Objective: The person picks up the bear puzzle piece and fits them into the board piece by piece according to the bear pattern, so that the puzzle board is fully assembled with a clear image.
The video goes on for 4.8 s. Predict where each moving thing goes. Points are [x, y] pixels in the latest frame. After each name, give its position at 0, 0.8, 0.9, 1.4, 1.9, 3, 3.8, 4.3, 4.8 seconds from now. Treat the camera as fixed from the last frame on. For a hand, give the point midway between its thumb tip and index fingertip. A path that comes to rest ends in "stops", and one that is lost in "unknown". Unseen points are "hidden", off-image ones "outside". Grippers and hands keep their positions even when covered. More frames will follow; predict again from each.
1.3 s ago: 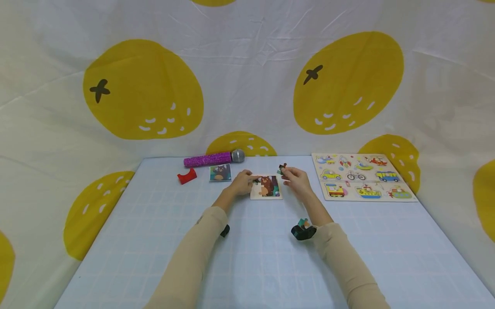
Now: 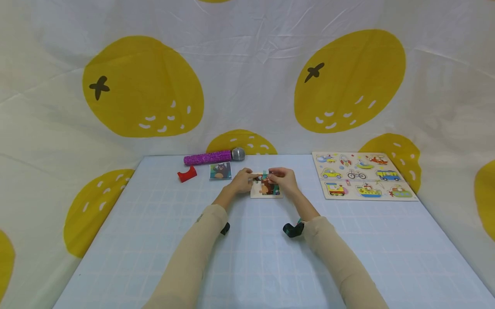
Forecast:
green and brown puzzle piece: [266, 175] [256, 182] [256, 182] [255, 185] stops
right hand: [269, 174] [254, 186] stops

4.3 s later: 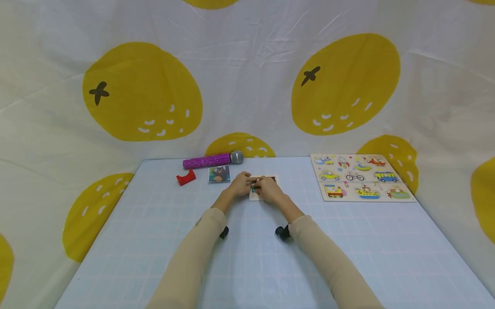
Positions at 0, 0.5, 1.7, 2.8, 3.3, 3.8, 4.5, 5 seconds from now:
left hand: [253, 183] [254, 182] [255, 183] [258, 185] [258, 184] [259, 187] [261, 190] [260, 191]
right hand: [253, 191] [253, 190] [262, 189] [261, 189] [262, 188] [263, 186] stops

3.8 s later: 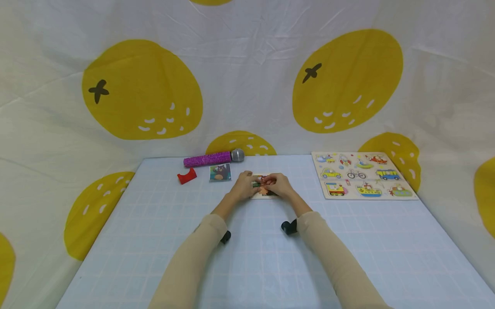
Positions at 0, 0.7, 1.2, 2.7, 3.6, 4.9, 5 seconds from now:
right hand: [264, 185] [266, 183] [266, 182] [270, 185] [270, 185] [280, 190] [287, 194]

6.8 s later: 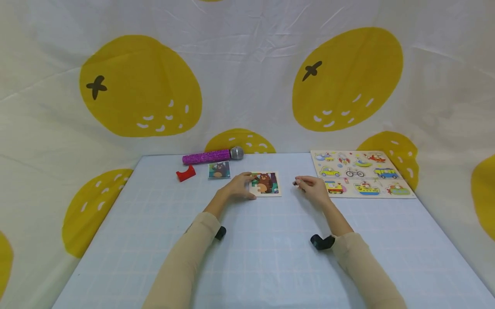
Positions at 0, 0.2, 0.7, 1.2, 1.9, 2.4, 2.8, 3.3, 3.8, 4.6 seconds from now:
teal and orange puzzle piece: [296, 183] [293, 177] [284, 174] [275, 172] [271, 177] [263, 180] [255, 186] stops
right hand: [297, 180] [294, 173] [285, 170] [279, 173] [270, 175] [263, 182] [255, 192] [252, 193] [253, 196] [258, 202]

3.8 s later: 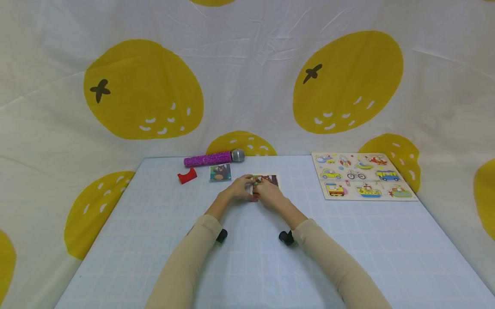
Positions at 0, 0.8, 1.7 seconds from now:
right hand: [254, 198] [259, 204] [267, 198]

